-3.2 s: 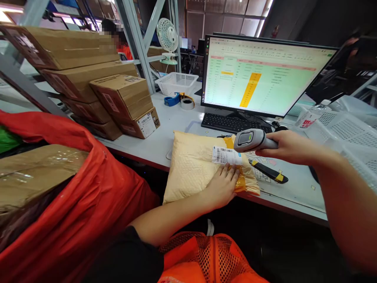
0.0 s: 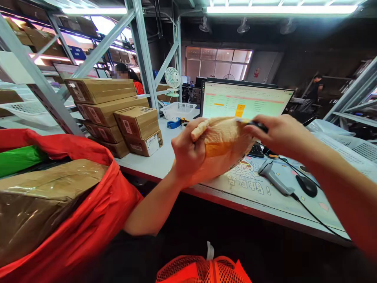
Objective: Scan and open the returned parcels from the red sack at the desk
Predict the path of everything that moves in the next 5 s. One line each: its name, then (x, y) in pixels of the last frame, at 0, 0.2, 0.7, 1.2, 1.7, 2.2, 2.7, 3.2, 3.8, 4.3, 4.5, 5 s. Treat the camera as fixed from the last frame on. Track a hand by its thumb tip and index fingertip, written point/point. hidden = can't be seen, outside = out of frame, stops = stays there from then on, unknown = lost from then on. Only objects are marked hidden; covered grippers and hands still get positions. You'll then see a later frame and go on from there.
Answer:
yellow padded mailer: (219, 149) (209, 153) (208, 151) (215, 159) (211, 170) (218, 161) (214, 161) (219, 171) (219, 222) outside outside outside
black and yellow utility knife: (257, 126) (277, 142) (256, 179) stops
left hand: (205, 128)/(205, 123) (188, 125)/(186, 123) (182, 119)/(173, 130) (203, 131)/(184, 138) (199, 154)/(186, 172) (205, 153)/(200, 169) (227, 174)/(220, 161) (217, 175)/(225, 178) (213, 230)/(210, 233) outside outside (175, 277)/(196, 260)
right hand: (250, 129)/(258, 133) (268, 141)/(273, 147) (248, 162)/(249, 161) (202, 135)/(219, 143) (211, 142)/(223, 151) (211, 148)/(232, 160) (218, 149)/(240, 159) (229, 166)/(226, 168) (216, 257)/(235, 240) unknown

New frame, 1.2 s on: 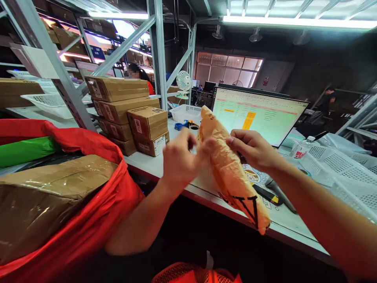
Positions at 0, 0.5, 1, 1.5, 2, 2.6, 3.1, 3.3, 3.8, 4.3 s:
yellow padded mailer: (231, 169) (227, 177) (233, 168) (228, 168) (235, 180) (237, 237) outside outside outside (202, 278)
left hand: (220, 138)/(198, 143) (213, 161)/(199, 178) (218, 160)/(211, 176) (241, 185)/(234, 170) (231, 186)/(238, 189) (230, 250)/(226, 252) outside outside outside/(203, 275) (181, 263)/(181, 258)
right hand: (219, 142)/(234, 152) (226, 150)/(237, 160) (226, 156)/(246, 170) (233, 157)/(256, 170) (245, 177)/(241, 179) (234, 282)/(254, 264) unknown

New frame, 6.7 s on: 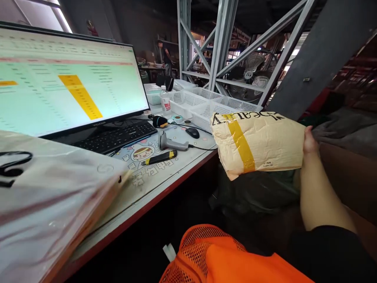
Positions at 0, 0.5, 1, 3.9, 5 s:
gray barcode scanner: (172, 143) (172, 143) (172, 143) (155, 143) (113, 156)
frosted white garment bag with barcode label: hidden (34, 229) (34, 229) (87, 209) outside
white and cream garment bag with black lettering: hidden (32, 182) (32, 182) (32, 182) outside

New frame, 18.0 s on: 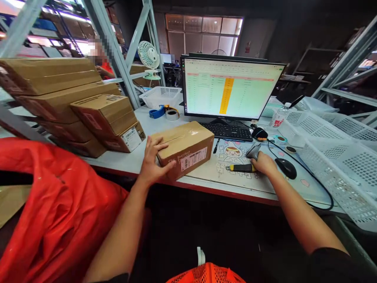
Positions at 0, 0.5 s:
left hand: (176, 159)/(168, 146) (157, 129)/(158, 126)
right hand: (252, 157)/(259, 156) (233, 140)/(236, 137)

